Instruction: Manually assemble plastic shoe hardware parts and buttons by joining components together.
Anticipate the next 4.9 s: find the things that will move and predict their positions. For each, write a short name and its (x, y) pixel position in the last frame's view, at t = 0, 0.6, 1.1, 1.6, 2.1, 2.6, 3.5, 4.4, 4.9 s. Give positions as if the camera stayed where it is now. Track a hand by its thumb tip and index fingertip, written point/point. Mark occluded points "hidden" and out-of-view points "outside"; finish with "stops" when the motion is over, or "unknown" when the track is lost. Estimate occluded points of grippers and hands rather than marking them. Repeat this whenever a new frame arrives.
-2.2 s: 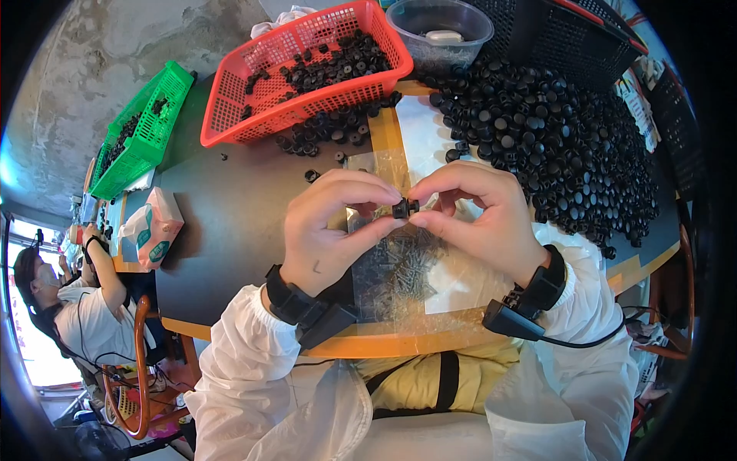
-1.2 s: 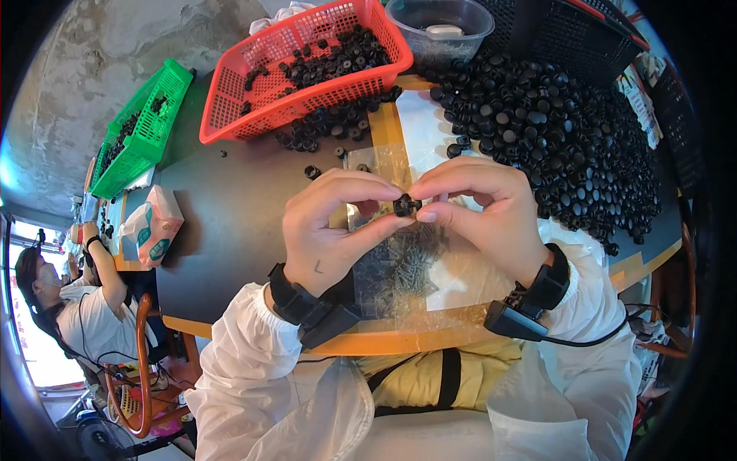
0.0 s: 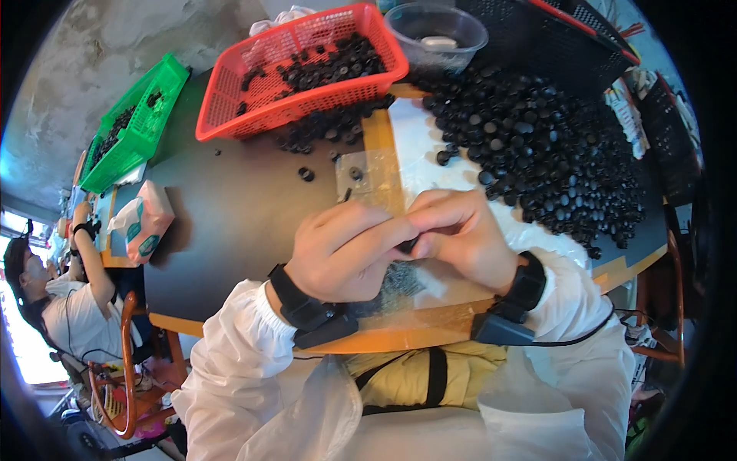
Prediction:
small black plastic disc: hidden hidden hidden hidden (418, 190) (413, 187) (410, 202) (428, 170) (397, 190)
round black plastic cap: (305, 174) (305, 174) (305, 174) (305, 174) (305, 174) (305, 174) (305, 174) (307, 178) (369, 188)
thin metal pin: hidden hidden hidden hidden hidden hidden (396, 204) (418, 167) (387, 193)
left hand: (408, 245)/(410, 230) (403, 230)/(406, 203) (407, 239)/(413, 227) (401, 261)/(408, 240) (394, 244)/(400, 235) (388, 239)/(393, 231) (374, 211)/(377, 203) (307, 160)/(288, 161) (363, 201)/(368, 177)
right hand: (410, 257)/(394, 237) (572, 95)/(579, 84) (443, 115)/(428, 98) (368, 147)/(360, 136) (421, 191)/(407, 185) (418, 198)/(414, 182) (410, 217)/(412, 193) (432, 174)/(428, 162) (403, 202)/(401, 179)

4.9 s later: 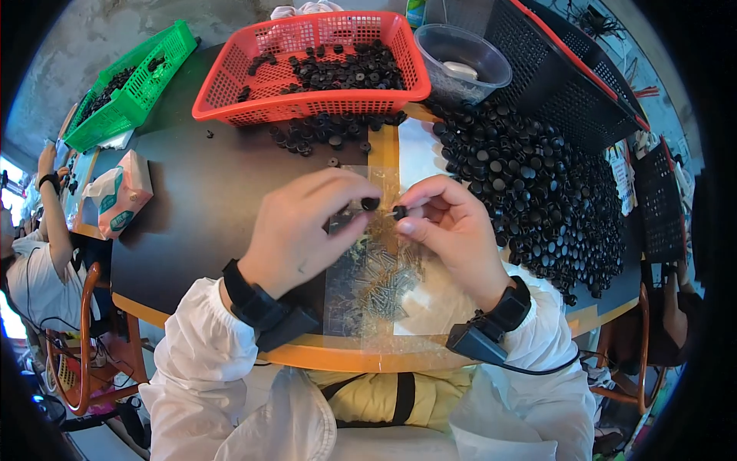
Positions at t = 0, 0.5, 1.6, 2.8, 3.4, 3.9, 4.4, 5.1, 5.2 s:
small black plastic disc: (400, 212) (399, 225) (401, 239) (404, 258) (402, 265) (408, 246) (405, 244) (411, 253) (413, 259)
round black plastic cap: (370, 204) (380, 219) (386, 240) (397, 258) (396, 264) (403, 246) (400, 244) (408, 252) (410, 259)
left hand: (360, 216)/(372, 192) (366, 234)/(379, 207) (380, 251)/(392, 211) (386, 279)/(403, 238) (389, 293)/(404, 251) (382, 255)/(387, 234) (381, 251)/(389, 230) (388, 264)/(392, 234) (400, 271)/(398, 221)
right hand: (403, 225)/(405, 202) (396, 239)/(402, 217) (395, 254)/(404, 229) (391, 285)/(393, 203) (389, 291)/(384, 195) (390, 272)/(401, 184) (385, 283)/(395, 195) (403, 277)/(410, 251) (400, 283)/(411, 253)

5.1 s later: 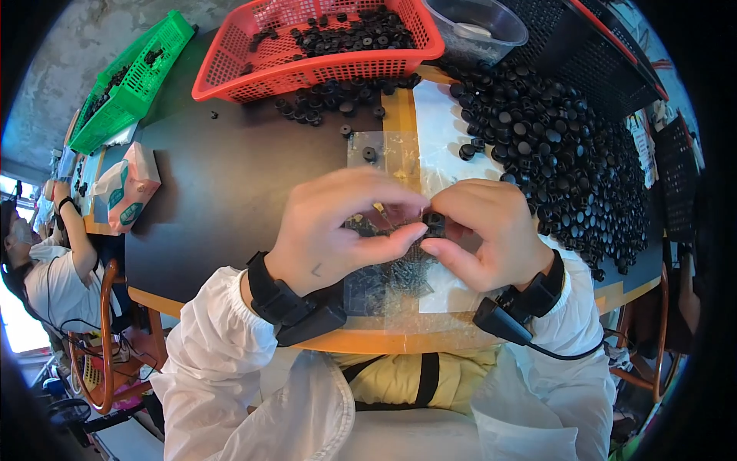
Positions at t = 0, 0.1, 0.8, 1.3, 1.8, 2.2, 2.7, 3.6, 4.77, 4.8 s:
small black plastic disc: (435, 224) (437, 230) (470, 175) hidden hidden hidden hidden hidden hidden hidden
round black plastic cap: (432, 222) (434, 230) (466, 173) hidden hidden hidden hidden hidden hidden hidden
small black plastic disc: hidden hidden hidden hidden hidden (432, 137) (426, 197) (430, 205) (443, 215) (444, 213)
thin metal pin: hidden hidden hidden hidden hidden hidden hidden (415, 206) (426, 218) (426, 216)
left hand: (411, 236)/(414, 203) (424, 244)/(420, 188) (417, 245)/(420, 183) (413, 266)/(419, 249) (402, 236)/(409, 226) (408, 238)/(407, 229) (400, 243)/(402, 227) (398, 212)/(404, 194) (405, 224)/(415, 194) (406, 224)/(416, 195)
right hand: (427, 250)/(434, 221) (424, 256)/(435, 224) (463, 192)/(469, 167) (510, 95)/(507, 75) (405, 101)/(403, 95) (445, 147)/(429, 123) (435, 211)/(422, 172) (432, 223)/(430, 196) (439, 226)/(438, 209) (439, 226)/(438, 209)

